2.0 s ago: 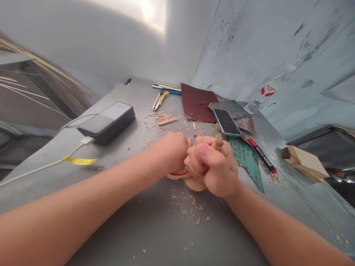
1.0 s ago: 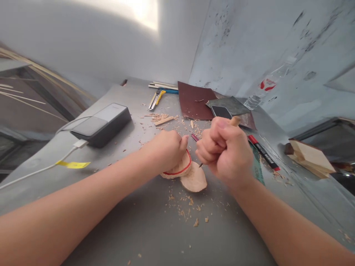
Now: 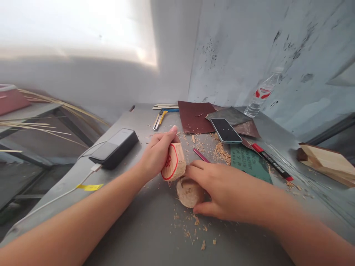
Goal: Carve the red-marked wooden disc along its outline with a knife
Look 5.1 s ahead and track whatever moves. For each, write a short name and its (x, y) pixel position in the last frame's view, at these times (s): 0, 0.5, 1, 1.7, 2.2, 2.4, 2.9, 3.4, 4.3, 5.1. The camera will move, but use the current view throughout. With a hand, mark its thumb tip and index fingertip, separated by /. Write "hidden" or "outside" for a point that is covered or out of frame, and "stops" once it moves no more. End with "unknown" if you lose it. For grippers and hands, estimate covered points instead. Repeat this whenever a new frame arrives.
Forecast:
wooden-handled carving knife: (204, 170) (202, 175) (204, 159) (207, 159) (208, 159) (211, 162) (208, 162) (213, 162) (216, 161) (212, 160)
red-marked wooden disc: (173, 163) (171, 160) (174, 174) (181, 173) stops
plain wooden disc: (190, 192) (192, 186) (202, 188) stops
left hand: (179, 125)/(175, 153) (178, 124)/(171, 150) (194, 145)/(180, 160) (196, 162)/(193, 159) (197, 166)/(193, 164) (199, 165)/(193, 165) (200, 165)/(194, 165) (200, 165)/(194, 167) (199, 167)/(188, 167) (199, 166)/(189, 168)
right hand: (197, 206)/(185, 185) (194, 184)/(201, 184) (196, 164)/(218, 170) (200, 152)/(203, 158) (200, 168)/(202, 171) (207, 165)/(210, 170) (202, 172)/(207, 175) (208, 163)/(209, 167) (206, 166)/(209, 171) (204, 165)/(207, 171)

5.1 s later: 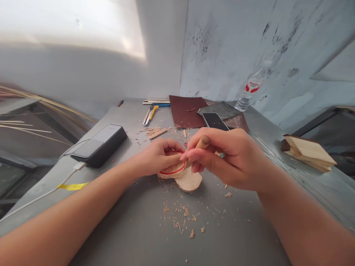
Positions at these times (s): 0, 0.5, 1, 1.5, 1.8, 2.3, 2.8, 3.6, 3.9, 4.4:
wooden-handled carving knife: (197, 151) (191, 154) (191, 153) (182, 147) (178, 147) (166, 142) (174, 150) (167, 151) (171, 158) hidden
red-marked wooden disc: (171, 168) (172, 169) (173, 168) (174, 165) (175, 165) (173, 167) (176, 177) (181, 185) (183, 186) hidden
left hand: (188, 159)/(178, 161) (187, 159)/(181, 160) (188, 157)/(181, 157) (177, 126)/(193, 144) (184, 129)/(193, 140) (172, 124)/(180, 124) (178, 116)/(185, 158) (171, 117)/(170, 169) (177, 123)/(171, 176) (196, 153)/(182, 195)
right hand: (187, 156)/(193, 162) (181, 158)/(190, 165) (183, 161)/(182, 158) (177, 165)/(183, 167) (178, 175)/(181, 169) (178, 159)/(182, 168) (176, 164)/(171, 169) (179, 176)/(178, 180) (182, 180)/(184, 181) (185, 173)/(189, 174)

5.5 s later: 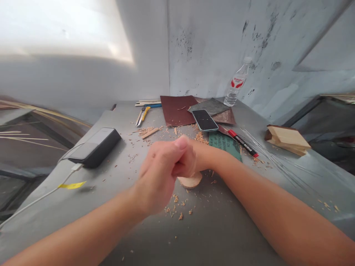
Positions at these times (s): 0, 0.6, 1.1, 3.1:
left hand: (190, 137)/(168, 172) (183, 139)/(180, 181) (183, 143)/(173, 179) (194, 149)/(184, 188)

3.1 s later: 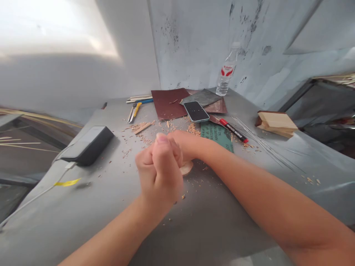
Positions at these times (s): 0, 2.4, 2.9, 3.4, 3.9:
wooden-handled carving knife: hidden hidden (176, 159) (163, 152) (149, 144)
left hand: (174, 133)/(169, 171) (187, 142)/(176, 175) (176, 117)/(158, 146) (179, 131)/(169, 162) (145, 117)/(138, 148)
right hand: (171, 160)/(175, 158) (168, 155)/(172, 157) (172, 156)/(174, 150) unknown

